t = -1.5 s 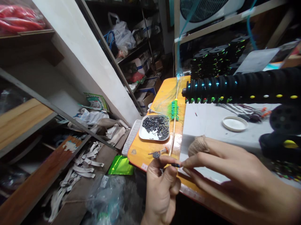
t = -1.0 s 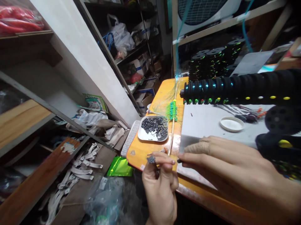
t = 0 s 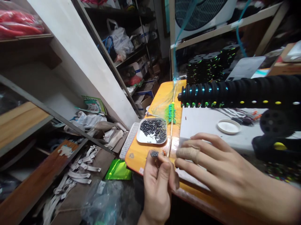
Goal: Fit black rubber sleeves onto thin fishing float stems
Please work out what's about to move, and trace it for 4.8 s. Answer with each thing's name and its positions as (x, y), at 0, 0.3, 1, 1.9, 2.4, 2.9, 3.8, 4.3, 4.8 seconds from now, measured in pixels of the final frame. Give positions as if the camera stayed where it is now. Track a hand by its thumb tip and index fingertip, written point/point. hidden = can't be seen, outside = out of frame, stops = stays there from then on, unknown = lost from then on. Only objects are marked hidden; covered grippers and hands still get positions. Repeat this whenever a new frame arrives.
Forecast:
bundle of dark grey rubber sleeves on wires: (154, 154) (168, 164) hidden (171, 161) (153, 162) (158, 161) (156, 150) (145, 162) (147, 155)
small black rubber sleeve: hidden hidden hidden (192, 158) hidden hidden hidden (183, 127) (184, 124)
left hand: (164, 159)/(168, 168) (176, 166)/(182, 179) unknown
right hand: (194, 171)/(176, 164) (196, 160)/(178, 157) (182, 180)/(168, 184) (181, 160)/(178, 167) (182, 166)/(176, 169) (183, 168)/(175, 167) (185, 161)/(182, 164) (189, 132)/(178, 136) unknown

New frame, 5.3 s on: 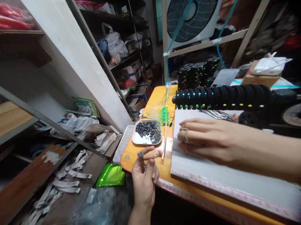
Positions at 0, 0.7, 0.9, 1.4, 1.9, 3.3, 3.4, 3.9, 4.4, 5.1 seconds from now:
bundle of dark grey rubber sleeves on wires: (140, 154) (129, 169) (131, 164) (152, 151) (162, 172) (161, 175) (163, 176) (163, 176) (145, 182) (152, 161)
bundle of orange rubber sleeves on wires: (157, 154) (157, 154) (157, 154) (157, 154) (175, 176) (169, 179) (171, 179) (171, 181) (154, 186) (157, 152)
left hand: (152, 155)/(153, 156) (136, 171)/(144, 171) (136, 161)/(143, 162) (157, 158)/(156, 157) (177, 174)/(175, 178) (177, 181)/(175, 185) (179, 182)/(178, 182) (177, 181)/(175, 180) (162, 186)/(165, 198) (153, 165)/(153, 162)
right hand: (183, 144)/(183, 151) (176, 185)/(173, 187) (180, 192)/(174, 199) (184, 184)/(177, 188) (181, 173)/(177, 179) (186, 188)/(176, 184) (186, 189)/(177, 187) (186, 191)/(176, 186) (190, 185)/(186, 194) (183, 170)/(183, 180)

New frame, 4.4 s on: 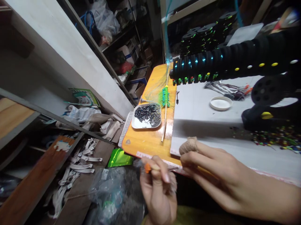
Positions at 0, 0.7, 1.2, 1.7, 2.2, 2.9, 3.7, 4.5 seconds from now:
bundle of dark grey rubber sleeves on wires: (139, 164) (149, 144) (175, 157) (162, 156) (162, 163) (152, 165) hidden (155, 146)
bundle of orange rubber sleeves on wires: (148, 167) (155, 134) stops
left hand: (155, 167)/(161, 177) (150, 148)/(150, 144) (178, 159)/(172, 152) (167, 157)/(172, 165) (161, 162)/(168, 171) (161, 161)/(169, 168) (153, 120)/(149, 122) (176, 155)/(169, 159)
right hand: (188, 164)/(183, 173) (180, 150)/(181, 160) (182, 153)/(179, 158) (184, 159)/(179, 164) (182, 161)/(178, 166) (183, 162)/(182, 168) (187, 149)/(190, 158) (185, 160)/(191, 169)

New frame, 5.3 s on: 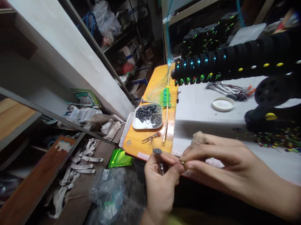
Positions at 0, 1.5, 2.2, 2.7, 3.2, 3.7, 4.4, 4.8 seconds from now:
bundle of dark grey rubber sleeves on wires: (157, 151) (149, 177) (180, 161) (162, 157) (165, 157) (140, 169) (149, 132) (172, 156)
bundle of orange rubber sleeves on wires: (156, 135) (156, 135) (156, 135) (156, 135) (156, 135) (156, 135) (170, 147) (181, 157)
left hand: (183, 161)/(173, 165) (163, 172)/(167, 173) (183, 163)/(186, 171) (167, 159)/(175, 167) (171, 160)/(177, 167) (147, 165)/(153, 168) (156, 139)/(157, 142) (184, 155)/(184, 161)
right hand: (185, 163)/(184, 168) (191, 189)/(178, 193) (188, 158)/(186, 167) (190, 157)/(186, 164) (188, 159)/(184, 166) (193, 164)/(188, 167) (190, 152)/(186, 160) (189, 154)/(185, 159)

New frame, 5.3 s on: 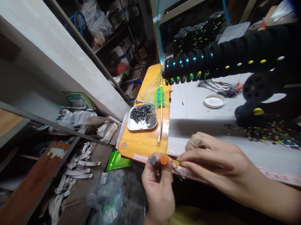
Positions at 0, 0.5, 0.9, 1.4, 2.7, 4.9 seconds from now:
bundle of dark grey rubber sleeves on wires: (152, 161) (156, 167) (151, 162) (131, 146) (159, 158) hidden
bundle of orange rubber sleeves on wires: (164, 161) (168, 165) (161, 164) (138, 145) (151, 131) (151, 131)
left hand: (167, 160)/(168, 161) (165, 163)/(170, 167) (166, 161)/(171, 163) (137, 147)/(139, 148) (165, 161)/(169, 170) unknown
right hand: (184, 160)/(179, 164) (184, 164)/(175, 167) (185, 162)/(179, 165) (189, 154)/(187, 161) (186, 160)/(178, 163) (192, 164)/(179, 167)

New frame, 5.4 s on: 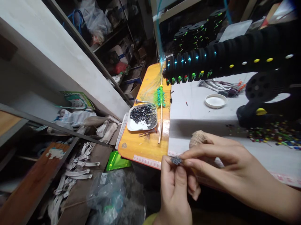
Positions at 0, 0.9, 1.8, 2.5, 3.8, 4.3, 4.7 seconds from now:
bundle of dark grey rubber sleeves on wires: (176, 161) (169, 172) (173, 167) (171, 181) hidden hidden hidden
left hand: (178, 164)/(187, 169) (170, 172)/(175, 182) (177, 170)/(183, 176) (172, 179)/(176, 177) unknown
right hand: (186, 157)/(181, 165) (189, 166)/(187, 176) (188, 161)/(181, 170) (188, 166)/(184, 174) (195, 160)/(184, 160) (198, 190)/(181, 197) unknown

